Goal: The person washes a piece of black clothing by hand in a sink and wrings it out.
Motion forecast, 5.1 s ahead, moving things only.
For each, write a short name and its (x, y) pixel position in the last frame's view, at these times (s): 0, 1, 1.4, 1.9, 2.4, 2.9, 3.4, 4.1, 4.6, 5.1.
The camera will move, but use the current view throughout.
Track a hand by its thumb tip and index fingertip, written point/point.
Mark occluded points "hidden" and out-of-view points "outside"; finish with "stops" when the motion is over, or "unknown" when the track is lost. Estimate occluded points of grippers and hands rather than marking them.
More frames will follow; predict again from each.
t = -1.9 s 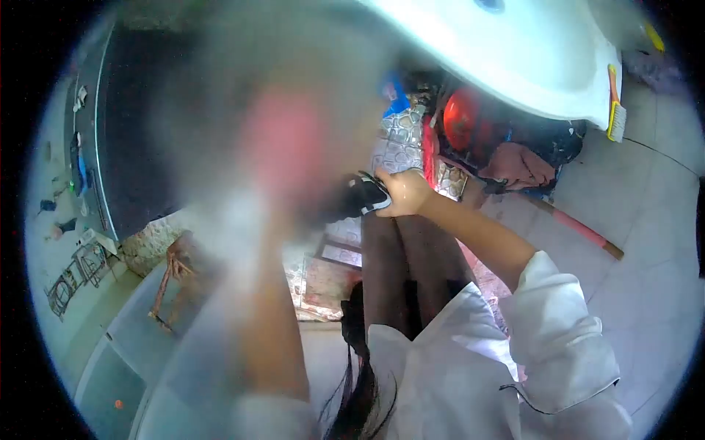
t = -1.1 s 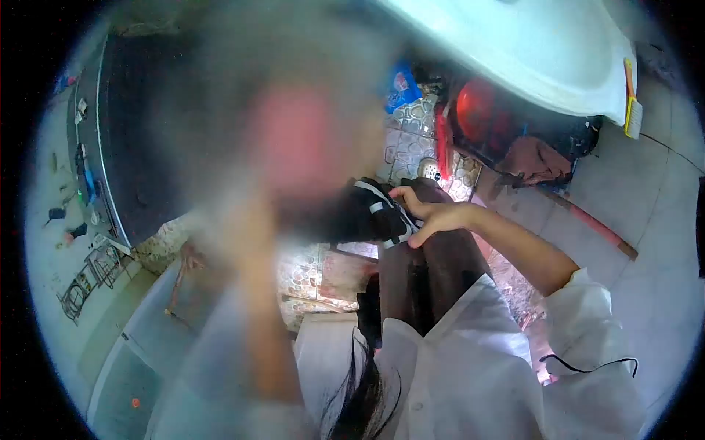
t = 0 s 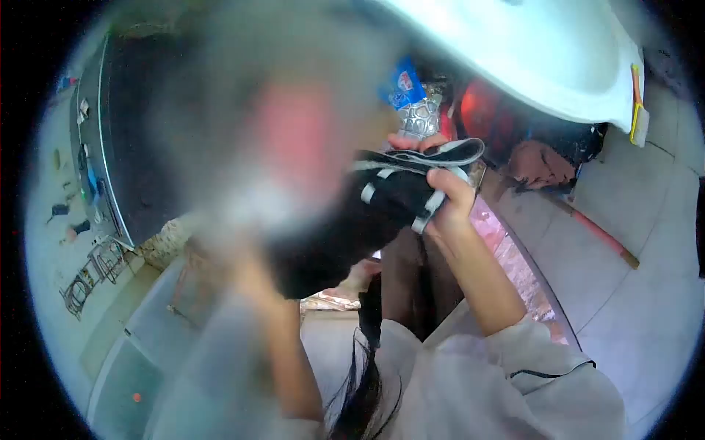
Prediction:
black garment with white trim: (358, 214) (348, 228) (355, 225) (345, 223) (394, 218) (390, 225) (421, 333) hidden hidden hidden
left hand: (272, 238)/(253, 218) (321, 191)/(333, 180) (320, 200)/(323, 184) (315, 232)/(313, 216) (354, 236)/(346, 219) (349, 258)/(334, 241) (356, 326)/(354, 296) outside unknown
right hand: (429, 176)/(424, 145) (335, 282)/(337, 279) (334, 264)/(333, 261) (344, 273)/(331, 269) (428, 173)/(424, 176) (439, 169)/(426, 166) (528, 329)/(526, 285) unknown

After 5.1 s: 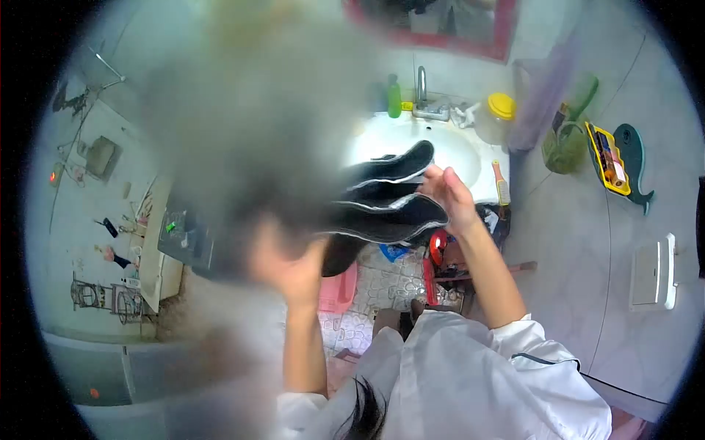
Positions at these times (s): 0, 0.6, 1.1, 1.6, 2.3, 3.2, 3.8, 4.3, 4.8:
black garment with white trim: (358, 209) (317, 245) (324, 274) (334, 260) (319, 255) (260, 257) (256, 277) (281, 284) (297, 251)
left hand: (313, 227)/(289, 209) (226, 221)/(233, 200) (232, 249)/(278, 191) (252, 249)/(267, 216) (283, 259)/(239, 236) (207, 226)/(213, 217) (162, 260)/(156, 234) (218, 301)/(208, 275) (244, 297)/(232, 282)
right hand: (446, 166)/(402, 165) (353, 203)/(326, 196) (354, 226)/(301, 227) (341, 208)/(324, 218) (335, 268)/(338, 257) (350, 300)/(370, 276) (305, 254)/(297, 235) (312, 283)/(306, 288) (330, 214)/(323, 206)

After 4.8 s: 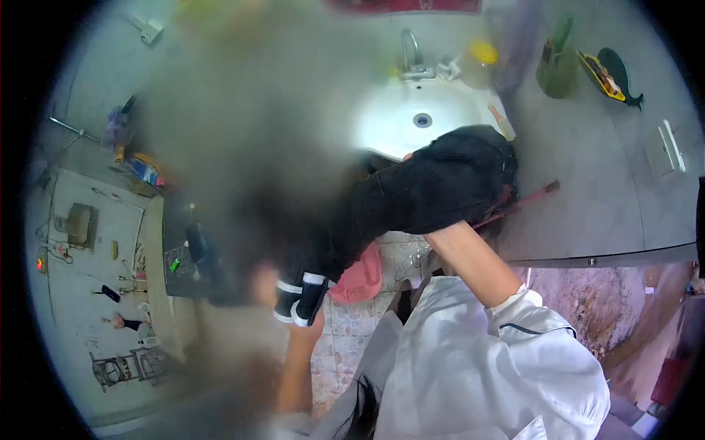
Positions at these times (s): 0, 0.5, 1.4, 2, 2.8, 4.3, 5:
black garment with white trim: (380, 209) (396, 276) (384, 271) (372, 270) (354, 258) (309, 267) (315, 281)
left hand: (319, 290)/(306, 275) (328, 282)/(336, 274) (329, 280)/(330, 276) (279, 265)/(278, 262) (275, 271)/(275, 274) (245, 315)/(245, 311) (267, 327)/(262, 320)
right hand: (406, 159)/(392, 155) (387, 273)/(383, 266) (357, 282)/(358, 263) (429, 251)/(400, 258) (422, 231)/(409, 222) (373, 230)/(339, 181) (353, 254)/(364, 188)

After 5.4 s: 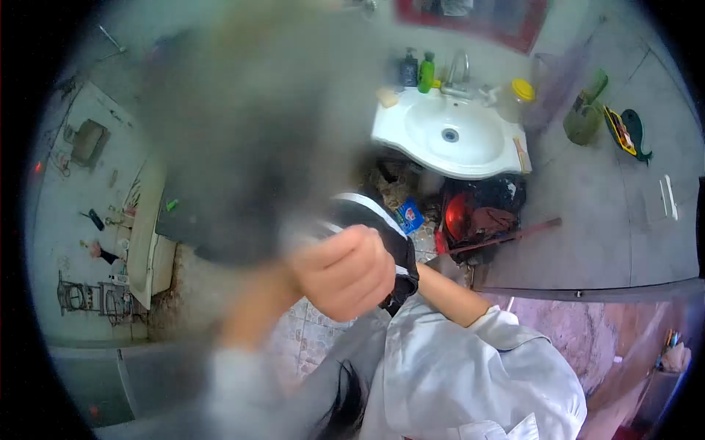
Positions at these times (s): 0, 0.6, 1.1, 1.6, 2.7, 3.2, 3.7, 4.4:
black garment with white trim: (369, 225) (395, 210) (375, 231) (415, 217) (437, 225) (414, 278) (401, 221) (401, 210)
left hand: (378, 262)/(379, 255) (292, 220)/(325, 216) (309, 227)/(320, 215) (417, 262)/(398, 245) (338, 229)/(348, 218) (368, 230)/(373, 221) (343, 215)/(351, 205) (395, 195)/(405, 185)
right hand: (358, 231)/(366, 203) (466, 224)/(480, 185) (429, 207)/(424, 169) (371, 264)/(364, 262) (477, 164)/(485, 176) (436, 256)/(442, 260) (439, 193)/(433, 186) (366, 233)/(357, 235)

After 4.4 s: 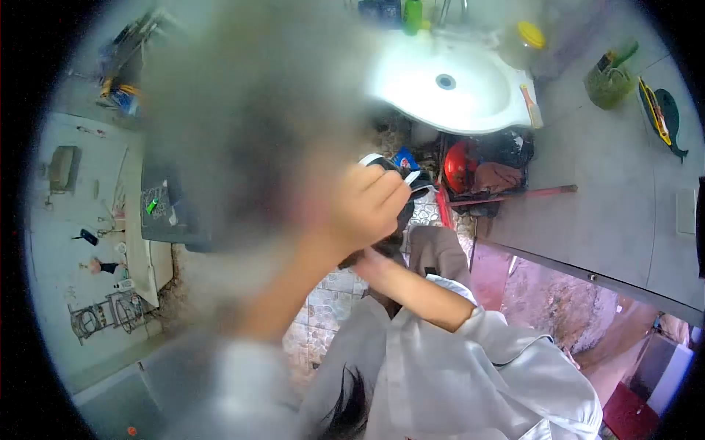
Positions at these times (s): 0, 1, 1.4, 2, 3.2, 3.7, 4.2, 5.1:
black garment with white trim: (394, 203) (412, 212) (427, 203) (417, 231) (415, 228) (411, 252) (377, 281) (359, 198)
left hand: (384, 204)/(398, 190) (326, 221)/(324, 206) (344, 222)/(338, 167) (363, 206)/(366, 190) (324, 175)/(337, 182) (356, 219)/(365, 226) (366, 223)/(373, 237) (263, 156)/(266, 165)
right hand: (355, 224)/(345, 228) (424, 193)/(416, 189) (457, 189)/(450, 182) (448, 190)/(449, 186) (411, 208)/(428, 188) (411, 242)/(412, 226) (373, 256)/(361, 250) (409, 185)/(396, 167)

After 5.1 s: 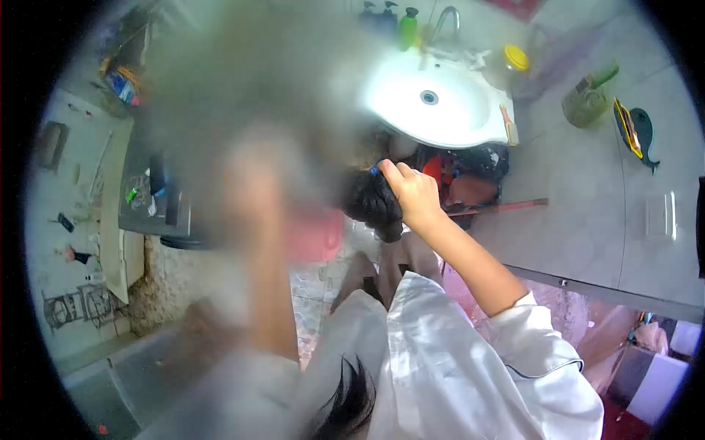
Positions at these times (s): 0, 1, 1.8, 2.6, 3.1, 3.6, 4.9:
black garment with white trim: (347, 192) (399, 186) (367, 160) (364, 205) (383, 194) (357, 179) (336, 245)
left hand: (261, 144)/(262, 153) (395, 228)/(412, 214) (296, 252)/(312, 195) (315, 230)/(295, 213) (368, 229)/(342, 202) (291, 193)/(294, 148) (344, 230)/(365, 217)
right hand: (393, 185)/(383, 167) (346, 231)/(352, 217) (451, 122)/(452, 140) (419, 167)/(427, 170) (359, 190)/(349, 177) (379, 185)/(399, 160) (373, 234)/(348, 263)

